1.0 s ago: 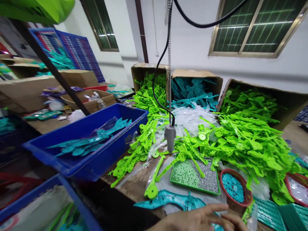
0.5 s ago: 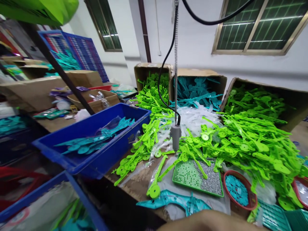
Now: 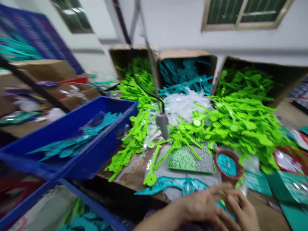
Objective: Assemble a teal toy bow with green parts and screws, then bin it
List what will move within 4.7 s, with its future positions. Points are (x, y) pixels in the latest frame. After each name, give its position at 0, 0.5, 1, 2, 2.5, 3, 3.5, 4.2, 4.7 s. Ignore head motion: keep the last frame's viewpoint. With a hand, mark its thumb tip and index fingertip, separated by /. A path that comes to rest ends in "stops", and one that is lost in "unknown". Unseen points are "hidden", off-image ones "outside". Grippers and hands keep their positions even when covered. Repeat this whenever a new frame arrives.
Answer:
left hand: (215, 205)/(233, 182) (197, 173)/(204, 160) (191, 163)/(204, 162) (196, 175)/(205, 163) (197, 185)/(210, 169) (188, 188)/(199, 168) (180, 178)/(185, 154) (229, 193)/(236, 184) (230, 196)/(237, 186)
right hand: (225, 192)/(221, 195) (213, 178)/(209, 175) (211, 182)/(207, 173) (214, 180)/(210, 178) (216, 185)/(213, 185) (208, 186)/(204, 183) (193, 171)/(193, 169) (247, 176)/(249, 172) (245, 177)/(245, 172)

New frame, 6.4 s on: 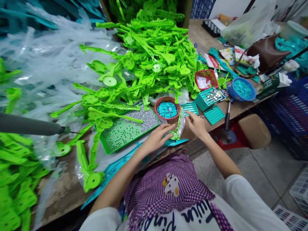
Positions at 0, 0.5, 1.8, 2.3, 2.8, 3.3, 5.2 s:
left hand: (171, 137)/(175, 127) (127, 124)/(127, 117) unknown
right hand: (187, 117)/(185, 112) (172, 130)/(167, 127) (137, 32)/(136, 20) (128, 42)/(121, 38) (132, 76)/(120, 76) (125, 102)/(115, 93) (134, 84)/(127, 82)

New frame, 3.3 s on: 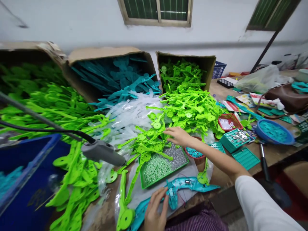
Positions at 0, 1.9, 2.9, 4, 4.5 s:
left hand: (166, 196)/(167, 188) (170, 196)/(172, 189) (167, 155)/(168, 151) (149, 120)/(152, 119) (161, 130)/(161, 122)
right hand: (166, 139)/(161, 132) (172, 125)/(168, 123) (181, 141)/(176, 135) (191, 171)/(186, 171) (207, 101)/(204, 100)

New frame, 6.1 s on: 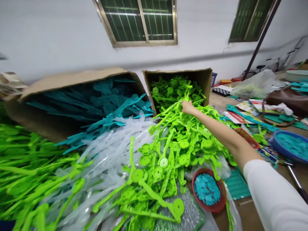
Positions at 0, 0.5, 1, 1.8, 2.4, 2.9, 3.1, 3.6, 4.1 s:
bunch of green plastic limb parts: (177, 107) (167, 130) hidden hidden hidden hidden hidden hidden hidden
right hand: (183, 110)/(181, 108) (172, 141)/(167, 139) outside/(174, 225) outside (268, 225)/(262, 215) (258, 222)/(253, 211) (258, 223)/(252, 212) (256, 221)/(250, 211) (257, 219)/(250, 213)

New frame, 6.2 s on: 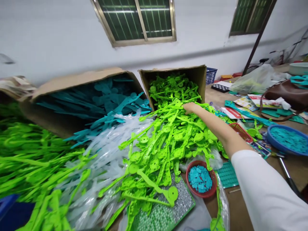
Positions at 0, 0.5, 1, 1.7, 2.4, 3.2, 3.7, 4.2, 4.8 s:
green bow limb half with round hub: hidden hidden hidden hidden hidden (170, 138) outside outside outside
bunch of green plastic limb parts: (177, 108) (160, 110) (164, 127) (164, 127) hidden hidden hidden hidden hidden
right hand: (186, 115)/(182, 108) (169, 114)/(166, 109) (174, 149)/(164, 142) (170, 160)/(165, 151) (199, 211)/(189, 201) (185, 225)/(171, 211) outside (249, 226)/outside (236, 211)/(233, 192)

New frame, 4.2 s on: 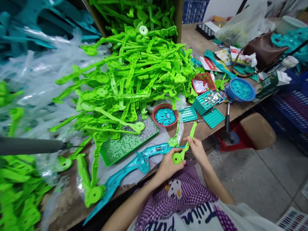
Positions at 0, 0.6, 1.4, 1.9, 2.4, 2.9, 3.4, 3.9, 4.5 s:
green bow limb half with round hub: (186, 147) (181, 147) (177, 135) stops
left hand: (184, 163)/(182, 152) (176, 166)/(175, 153) (174, 145)/(173, 138) (173, 146)/(172, 139) (172, 145)/(171, 138) (178, 139)/(176, 135) stops
right hand: (188, 138)/(185, 143) (183, 133)/(185, 124) (178, 119)/(177, 116) (179, 121)/(177, 114) (180, 121)/(177, 115) (179, 123)/(178, 115) stops

